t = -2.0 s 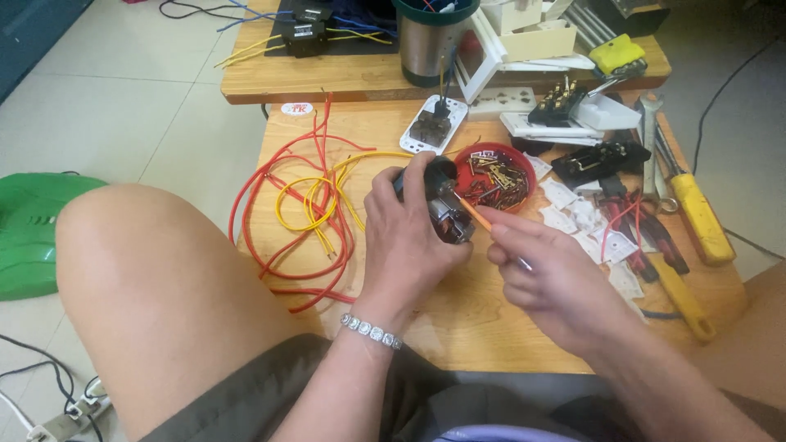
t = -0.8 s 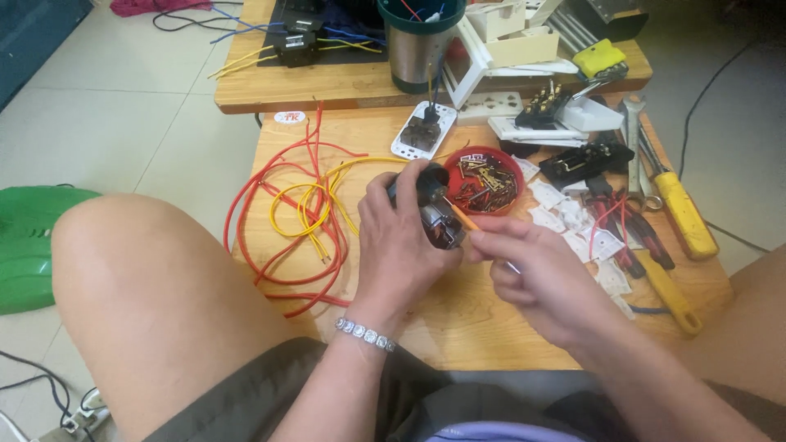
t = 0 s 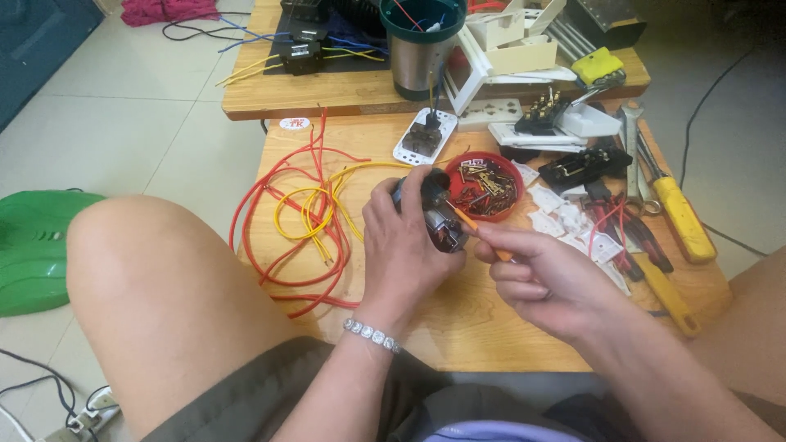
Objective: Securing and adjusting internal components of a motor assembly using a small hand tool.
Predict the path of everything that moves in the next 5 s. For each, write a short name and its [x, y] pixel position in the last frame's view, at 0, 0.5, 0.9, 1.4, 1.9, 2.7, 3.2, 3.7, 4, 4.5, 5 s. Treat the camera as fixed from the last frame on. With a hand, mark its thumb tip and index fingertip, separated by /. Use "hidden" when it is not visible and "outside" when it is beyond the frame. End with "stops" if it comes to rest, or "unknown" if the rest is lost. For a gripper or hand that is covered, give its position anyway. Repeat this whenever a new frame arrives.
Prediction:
motor assembly with dark green round base: [438, 211] [457, 192] [482, 203] [472, 218] [462, 219] [428, 201] stops
small orange screwdriver: [476, 228] [507, 225] [528, 223] [504, 204] [487, 213] [484, 222] [479, 223] [486, 235] [480, 226] stops
left hand: [458, 249]/[423, 163] [507, 239]/[424, 141] [515, 261]/[446, 147] [502, 265]/[458, 162] [487, 264]/[456, 165] [466, 235]/[395, 153] [470, 235]/[402, 157] [460, 244]/[409, 159] stops
right hand: [483, 234]/[466, 226] [497, 236]/[486, 228] [517, 201]/[501, 198] [492, 213]/[489, 178] [473, 228]/[475, 187] [483, 239]/[477, 208] [480, 235]/[471, 212] [491, 223]/[475, 215] [482, 237]/[489, 233] [485, 238]/[487, 231] [483, 244]/[483, 222]

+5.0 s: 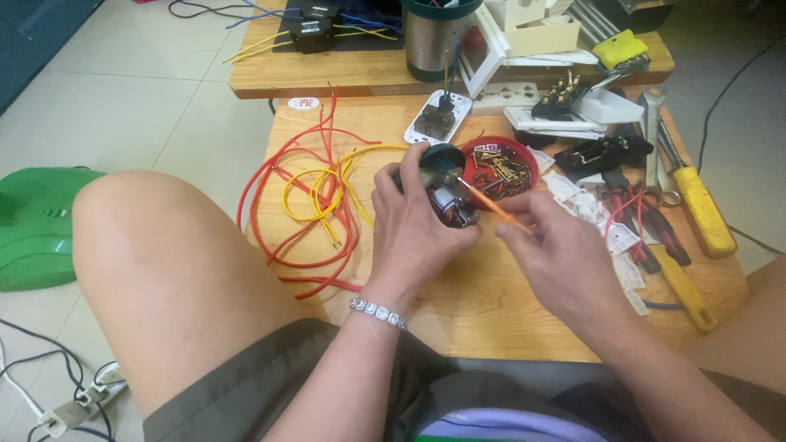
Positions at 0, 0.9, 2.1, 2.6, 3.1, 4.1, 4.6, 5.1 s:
small orange screwdriver: [500, 212] [495, 212] [491, 215] [495, 224] [495, 221] [495, 224] [477, 223] [478, 217]
left hand: [472, 230]/[421, 141] [471, 233]/[425, 142] [472, 234]/[426, 144] [491, 240]/[426, 145] [470, 234]/[424, 146] [472, 235]/[425, 146] [459, 238]/[411, 149] [458, 230]/[410, 146]
right hand: [496, 231]/[496, 208] [498, 215]/[491, 221] [503, 214]/[491, 217] [491, 243]/[494, 224] [504, 223]/[498, 224] [497, 216]/[489, 218] [485, 240]/[474, 215] [480, 228]/[470, 205]

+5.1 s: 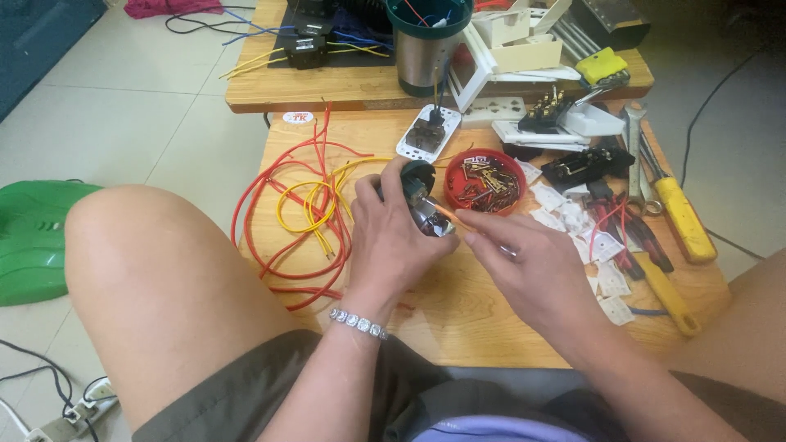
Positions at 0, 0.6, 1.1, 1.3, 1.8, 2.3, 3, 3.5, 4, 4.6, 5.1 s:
left hand: [448, 239]/[401, 157] [452, 244]/[409, 162] [448, 246]/[410, 161] [448, 246]/[409, 160] [448, 251]/[415, 166] [448, 250]/[415, 165] [448, 246]/[403, 156] [447, 241]/[408, 161] [447, 245]/[413, 164] stops
right hand: [469, 236]/[459, 214] [474, 243]/[458, 227] [471, 241]/[465, 225] [469, 252]/[458, 227] [482, 246]/[477, 245] [479, 242]/[463, 238] [457, 247]/[456, 230] [467, 246]/[458, 229] [473, 251]/[460, 237] [472, 256]/[459, 238] [478, 250]/[461, 241]

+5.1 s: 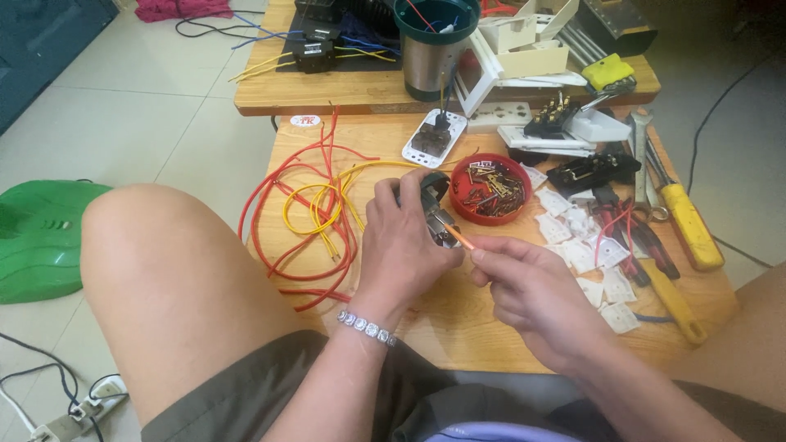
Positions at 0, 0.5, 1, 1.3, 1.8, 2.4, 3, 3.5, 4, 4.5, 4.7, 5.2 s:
motor assembly with dark green round base: [436, 211] [437, 210] [437, 209] [437, 209] [435, 209] [435, 209] [435, 209] [420, 192] [458, 210] [481, 211] [481, 218] [485, 230]
small orange screwdriver: [468, 246] [468, 245] [469, 246] [468, 245] [468, 246] [473, 244] [467, 242] [490, 210] [512, 210] [545, 222] [549, 225] [550, 217]
left hand: [452, 252]/[423, 171] [452, 250]/[423, 173] [453, 248]/[423, 172] [455, 249]/[421, 172] [450, 249]/[419, 172] [454, 250]/[425, 169] [453, 250]/[425, 168] [458, 224]/[396, 151] [504, 227]/[438, 173] [474, 206]/[455, 164] [455, 197]/[455, 172] [452, 214]/[474, 182]
right hand: [485, 257]/[468, 247] [483, 257]/[468, 247] [480, 256]/[466, 248] [482, 257]/[468, 246] [476, 254]/[462, 241] [476, 260]/[468, 236] [478, 250]/[462, 237] [497, 227]/[489, 208] [489, 214]/[489, 206] [485, 229]/[507, 201] [485, 222]/[502, 199] [483, 236]/[509, 211]

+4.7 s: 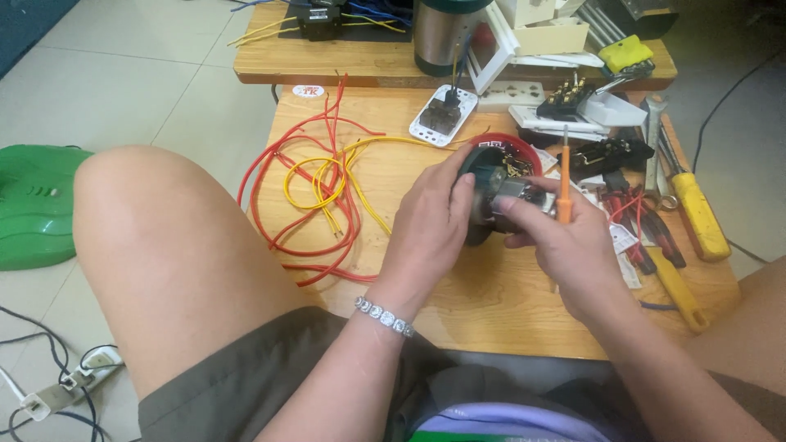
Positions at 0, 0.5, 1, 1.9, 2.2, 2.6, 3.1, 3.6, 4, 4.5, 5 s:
motor assembly with dark green round base: [494, 195] [497, 208] [505, 229] [493, 226] [489, 234] [482, 234] [482, 232] [474, 226] [479, 219] [485, 207] [488, 199]
small orange screwdriver: [564, 205] [565, 197] [542, 198] [522, 202] [522, 205] [511, 207] [515, 209] [508, 205] [513, 206] [518, 200] [521, 194]
left hand: [470, 171]/[469, 146] [465, 189]/[489, 157] [482, 228]/[493, 199] [463, 216]/[479, 192] [458, 217]/[478, 201] [457, 210]/[461, 200] [456, 211]/[453, 205] [459, 201]/[453, 199] [455, 196]/[458, 194] [452, 190]/[457, 188] [454, 184]/[460, 183]
right hand: [498, 200]/[516, 177] [495, 214]/[522, 190] [491, 231]/[525, 205] [484, 237]/[505, 191] [473, 243]/[502, 199] [470, 244]/[493, 193] [474, 243]/[495, 190] [470, 239]/[490, 185] [473, 233]/[497, 181] [480, 223]/[498, 170] [483, 214]/[498, 165]

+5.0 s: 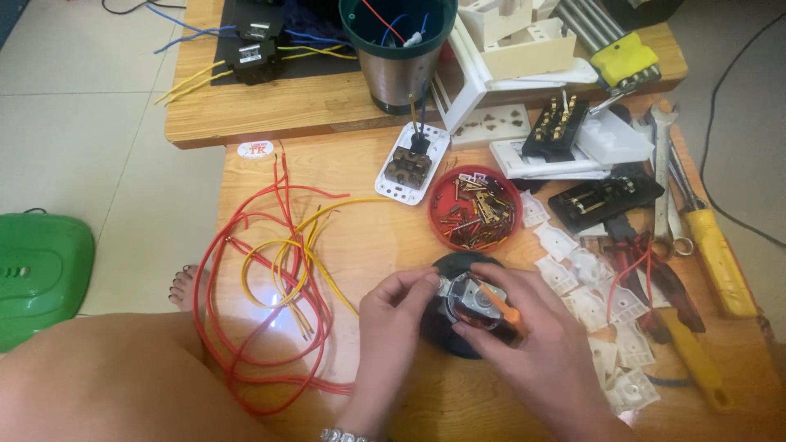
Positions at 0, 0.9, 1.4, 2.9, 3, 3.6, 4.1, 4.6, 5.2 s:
right hand: [461, 334]/[475, 268] [457, 326]/[474, 268] [452, 326]/[471, 267] stops

